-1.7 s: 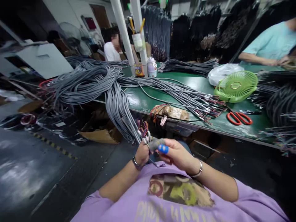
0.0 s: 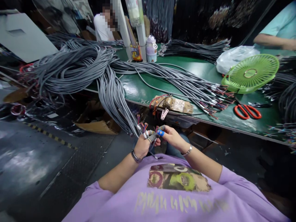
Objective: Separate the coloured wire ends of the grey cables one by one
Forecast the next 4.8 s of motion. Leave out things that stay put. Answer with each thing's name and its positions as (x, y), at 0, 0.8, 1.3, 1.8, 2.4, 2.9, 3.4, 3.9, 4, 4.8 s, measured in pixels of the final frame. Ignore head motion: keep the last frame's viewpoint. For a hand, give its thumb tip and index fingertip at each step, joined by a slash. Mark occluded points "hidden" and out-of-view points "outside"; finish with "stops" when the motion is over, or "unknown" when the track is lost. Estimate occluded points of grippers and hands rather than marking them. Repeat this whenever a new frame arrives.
bundle of grey cables with coloured wire ends: (110, 93) (112, 92) (111, 90) (112, 86) stops
left hand: (158, 134)/(158, 136) (158, 133)/(158, 138) (156, 131)/(156, 134) (158, 129)/(157, 133) (160, 125)/(160, 127) (161, 125)/(160, 129) stops
right hand: (158, 132)/(159, 133) (158, 130)/(159, 132) (158, 129)/(159, 131) (169, 116)/(164, 123) (167, 109)/(160, 114) (170, 108)/(161, 115) (168, 111)/(163, 116) (168, 107)/(161, 113) (168, 107)/(161, 113) (166, 110)/(162, 115)

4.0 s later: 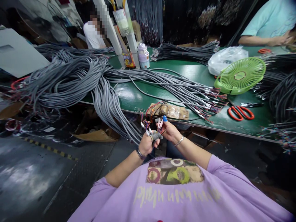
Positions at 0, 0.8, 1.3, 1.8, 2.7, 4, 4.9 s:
left hand: (160, 133)/(161, 137) (159, 134)/(160, 138) (159, 134)/(159, 138) (164, 142)/(162, 146) (158, 136)/(159, 139) stops
right hand: (164, 115)/(158, 121) (162, 118)/(159, 123) (163, 118)/(159, 123) (160, 138)/(161, 138) (166, 120)/(161, 126) (166, 116)/(157, 122) (163, 117)/(158, 123)

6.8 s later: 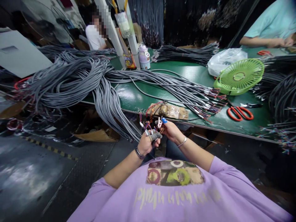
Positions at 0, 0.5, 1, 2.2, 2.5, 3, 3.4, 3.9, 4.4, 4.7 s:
left hand: (160, 133)/(160, 137) (162, 132)/(161, 135) (160, 137)/(159, 141) (158, 132)/(158, 134) (158, 131)/(158, 135) (159, 132)/(158, 136) (158, 134)/(159, 138) (162, 140)/(161, 144) (156, 133)/(157, 137) (156, 132)/(157, 136)
right hand: (163, 118)/(158, 124) (164, 115)/(158, 121) (165, 128)/(161, 132) (162, 118)/(158, 120) (162, 118)/(159, 121) (162, 117)/(159, 121) (165, 123)/(160, 129) (159, 136)/(161, 137) (163, 130)/(161, 133) (162, 119)/(158, 125)

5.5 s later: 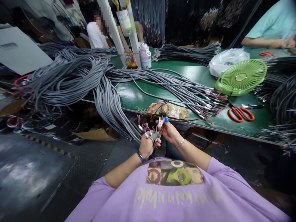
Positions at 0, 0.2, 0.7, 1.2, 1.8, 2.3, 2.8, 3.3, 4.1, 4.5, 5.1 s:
left hand: (159, 132)/(158, 136) (158, 134)/(158, 139) (162, 138)/(160, 142) (157, 133)/(157, 137) (159, 133)/(158, 137) (160, 137)/(160, 143) (160, 139)/(160, 143) (161, 139)/(159, 143) (161, 131)/(160, 134) (161, 131)/(159, 135) (165, 142)/(162, 147)
right hand: (166, 117)/(158, 122) (166, 123)/(160, 129) (160, 135)/(161, 136) (164, 126)/(162, 132) (161, 125)/(159, 128) (160, 134)/(161, 134) (160, 134)/(161, 135) (158, 134)/(161, 135) (163, 115)/(157, 121) (164, 114)/(158, 122) (159, 138)/(161, 138)

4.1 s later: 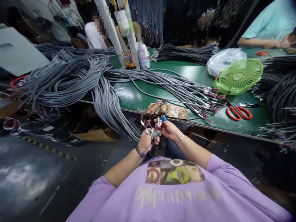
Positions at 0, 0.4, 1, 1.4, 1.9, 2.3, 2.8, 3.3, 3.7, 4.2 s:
left hand: (160, 131)/(159, 134) (160, 131)/(159, 135) (165, 142)/(161, 146) (159, 137)/(159, 142) (159, 137)/(160, 141) (157, 135)/(158, 141) (157, 134)/(157, 138) (158, 130)/(159, 134) (160, 130)/(159, 133) (158, 135)/(158, 140)
right hand: (162, 115)/(156, 121) (163, 114)/(157, 122) (158, 138)/(160, 138) (160, 135)/(161, 136) (158, 135)/(159, 136) (158, 133)/(161, 135) (163, 124)/(162, 129) (163, 117)/(159, 123) (163, 115)/(157, 121) (162, 136)/(161, 134)

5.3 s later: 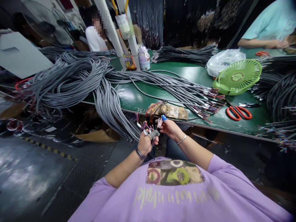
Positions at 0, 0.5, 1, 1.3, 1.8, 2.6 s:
right hand: (163, 115)/(158, 122) (166, 116)/(160, 123) (166, 120)/(162, 127) (161, 117)/(157, 122) (164, 114)/(158, 121) (171, 120)/(164, 125)

